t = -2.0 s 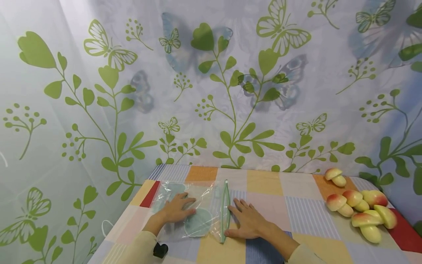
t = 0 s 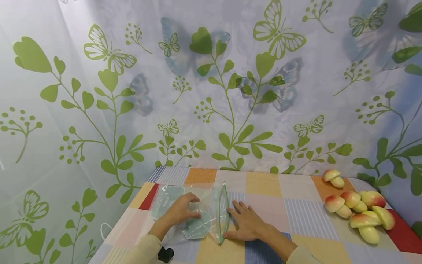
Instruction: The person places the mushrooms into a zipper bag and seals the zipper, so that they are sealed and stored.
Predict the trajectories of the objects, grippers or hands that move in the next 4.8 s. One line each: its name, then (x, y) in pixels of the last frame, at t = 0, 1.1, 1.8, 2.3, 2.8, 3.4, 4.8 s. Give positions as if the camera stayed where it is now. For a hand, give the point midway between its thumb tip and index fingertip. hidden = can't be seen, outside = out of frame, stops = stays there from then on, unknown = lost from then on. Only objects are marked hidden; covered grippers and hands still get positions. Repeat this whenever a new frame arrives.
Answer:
left hand: (203, 210) (200, 206) (204, 208) (206, 207) (207, 201) (208, 201) (212, 201)

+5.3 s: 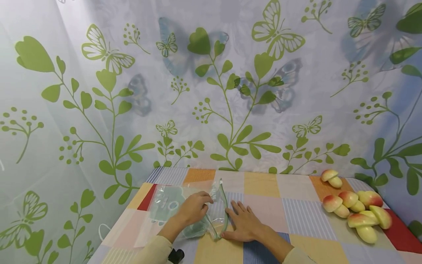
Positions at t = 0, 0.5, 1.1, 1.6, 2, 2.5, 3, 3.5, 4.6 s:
left hand: (213, 204) (214, 202) (211, 208) (214, 212) (218, 214) (218, 217) stops

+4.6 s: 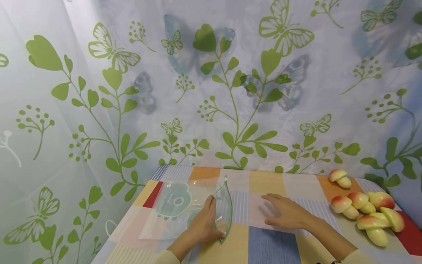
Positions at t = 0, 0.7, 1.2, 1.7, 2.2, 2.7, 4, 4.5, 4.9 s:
yellow toy mushroom with red-tipped cap: (375, 227) (375, 227) (375, 227) (375, 227) (375, 227) (374, 228) hidden (365, 221) (354, 215)
right hand: (267, 209) (295, 209) (320, 212) (350, 216) (375, 223) (382, 228) unknown

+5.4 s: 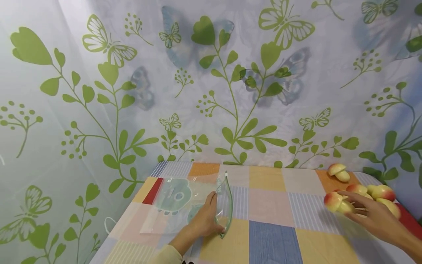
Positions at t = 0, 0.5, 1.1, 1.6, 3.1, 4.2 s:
yellow toy mushroom with red-tipped cap: (338, 203) (321, 200) (303, 199) (287, 194) (260, 194) (246, 192)
right hand: (345, 205) (328, 201) (310, 200) (293, 194) (265, 194) (250, 192)

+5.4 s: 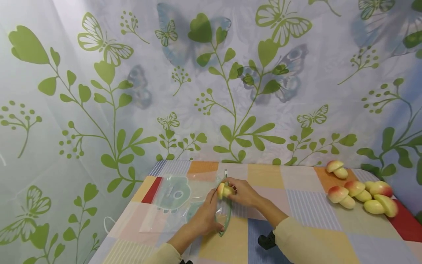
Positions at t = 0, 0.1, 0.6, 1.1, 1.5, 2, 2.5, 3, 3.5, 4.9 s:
yellow toy mushroom with red-tipped cap: (225, 191) (225, 191) (222, 188) (217, 187) (215, 187) (210, 187) stops
right hand: (228, 189) (229, 190) (226, 190) (225, 191) (225, 191) (222, 190) (226, 190) (229, 189) (238, 190) (264, 190)

